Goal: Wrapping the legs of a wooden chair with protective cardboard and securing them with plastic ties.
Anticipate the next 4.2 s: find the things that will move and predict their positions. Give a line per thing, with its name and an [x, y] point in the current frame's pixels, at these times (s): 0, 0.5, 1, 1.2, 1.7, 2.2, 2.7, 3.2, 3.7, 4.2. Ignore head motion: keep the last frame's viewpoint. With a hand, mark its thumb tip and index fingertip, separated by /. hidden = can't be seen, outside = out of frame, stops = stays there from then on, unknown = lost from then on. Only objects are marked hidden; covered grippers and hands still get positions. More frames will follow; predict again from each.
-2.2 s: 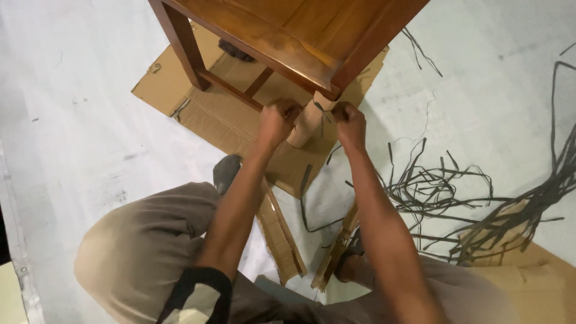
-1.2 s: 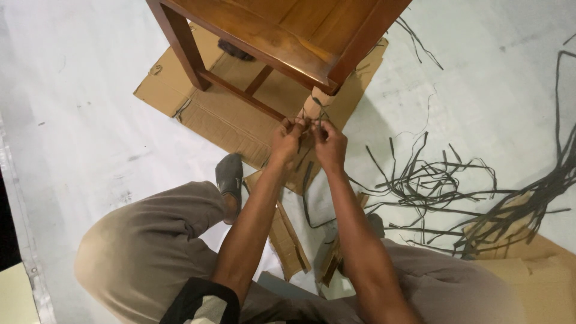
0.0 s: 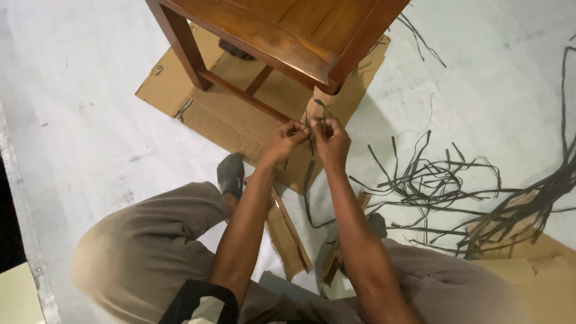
left hand: [309, 133]/[306, 132] [300, 133]/[301, 124] [302, 128]/[301, 128] [302, 125]/[303, 128] [307, 117]/[311, 119] [310, 119]/[311, 120] [304, 129]/[307, 123] [302, 130]/[302, 128] [291, 121]/[293, 115] [286, 117]/[287, 115]

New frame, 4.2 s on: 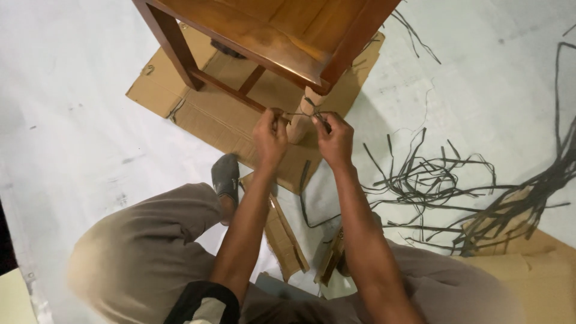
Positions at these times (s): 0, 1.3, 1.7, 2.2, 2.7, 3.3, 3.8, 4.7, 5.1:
left hand: [281, 116]/[283, 114] [295, 143]/[300, 141] [302, 136]/[301, 134] [300, 124]/[308, 121] [303, 128]/[302, 125] [302, 127]/[304, 123] [302, 127]/[302, 120] [296, 129]/[298, 124] [288, 120]/[288, 120]
right hand: [315, 119]/[316, 121] [311, 125]/[308, 121] [310, 132]/[301, 126] [311, 128]/[309, 126] [310, 130]/[314, 129] [311, 127]/[311, 124] [307, 131]/[307, 124] [305, 134]/[306, 127] [309, 132]/[310, 130]

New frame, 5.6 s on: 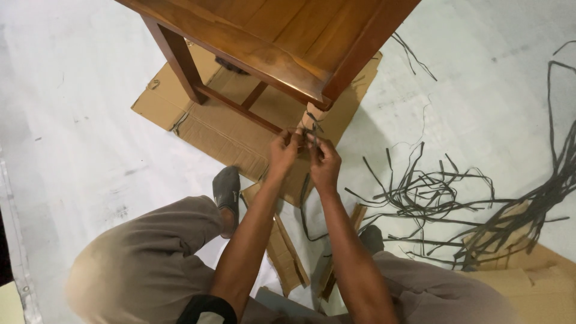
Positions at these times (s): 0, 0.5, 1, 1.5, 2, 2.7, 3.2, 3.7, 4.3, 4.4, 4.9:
black plastic tie: [372, 201] [372, 201] [372, 201] [372, 201] [372, 201] [372, 201] [370, 198] [368, 200] [341, 187] [337, 181] [301, 164]
left hand: [299, 130]/[303, 134] [301, 135]/[303, 135] [297, 137]/[294, 136] [301, 129]/[305, 129] [306, 128]/[308, 128] [304, 133]/[303, 128] [310, 175]/[310, 174] [318, 192]/[317, 189] [307, 173]/[307, 181] [302, 172]/[303, 181] [278, 155]/[282, 158]
right hand: [311, 145]/[309, 136] [310, 143]/[307, 135] [312, 145]/[310, 137] [317, 145]/[315, 146] [311, 144]/[306, 149] [303, 163]/[304, 165] [347, 197]/[350, 194] [348, 204]/[348, 196] [310, 183]/[307, 179] [307, 183]/[308, 176] [323, 177]/[321, 181]

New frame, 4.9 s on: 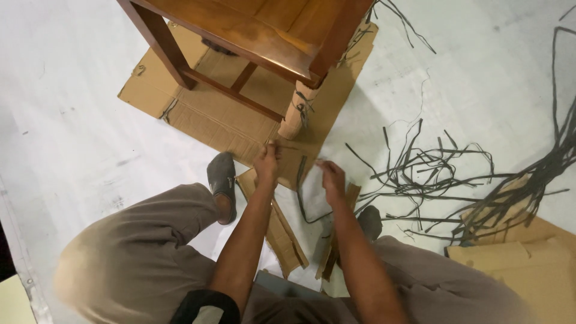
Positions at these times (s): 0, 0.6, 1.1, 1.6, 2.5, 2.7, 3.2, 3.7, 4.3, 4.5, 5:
black plastic tie: [297, 150] [306, 101] [301, 104] [299, 123] [300, 134] [300, 134] [299, 136] [301, 140] [299, 138] [298, 138] [299, 130]
left hand: [273, 140]/[278, 143] [286, 107]/[290, 87] [283, 104]/[285, 100] [282, 129]/[286, 132] [301, 140]/[300, 139] [297, 138]/[295, 141] [291, 140]/[291, 141] [295, 145]/[296, 145] [301, 144]/[300, 143] [303, 146]/[302, 147] [302, 149]/[301, 147]
right hand: [321, 162]/[318, 166] [322, 106]/[319, 109] [320, 104]/[317, 103] [322, 129]/[322, 133] [311, 146]/[308, 151] [314, 150]/[312, 153] [309, 147]/[307, 149] [313, 143]/[312, 144] [300, 155]/[298, 158] [306, 152]/[305, 149] [299, 136]/[303, 136]

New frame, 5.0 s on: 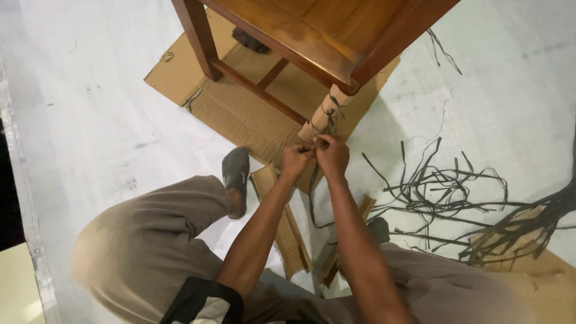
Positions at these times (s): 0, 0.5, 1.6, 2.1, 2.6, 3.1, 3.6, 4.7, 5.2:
left hand: [315, 152]/[314, 150] [314, 149]/[311, 141] [306, 136]/[306, 136] [309, 145]/[311, 138] [301, 140]/[299, 137] [296, 134]/[296, 127] [294, 138]/[300, 136] [303, 124]/[306, 135] [309, 131]/[308, 131]
right hand: [314, 139]/[318, 139] [318, 139]/[317, 135] [317, 139]/[317, 137] [316, 143]/[315, 140] [327, 138]/[330, 139] [337, 139]/[338, 138] [325, 146]/[325, 141] [313, 138]/[317, 137] [315, 139]/[313, 141]

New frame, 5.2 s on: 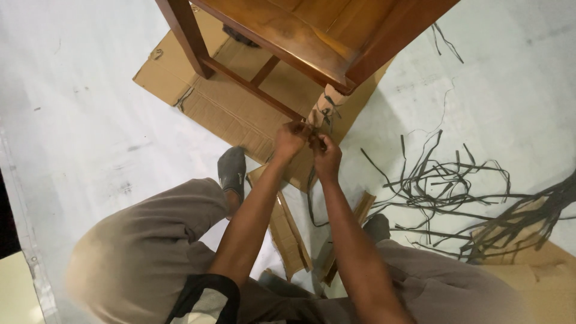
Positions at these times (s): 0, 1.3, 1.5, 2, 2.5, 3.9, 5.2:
right hand: [315, 136]/[313, 138] [318, 132]/[318, 136] [315, 134]/[315, 135] [315, 139]/[315, 135] [311, 137]/[316, 138] [314, 138]/[313, 137] [313, 151]/[310, 151]

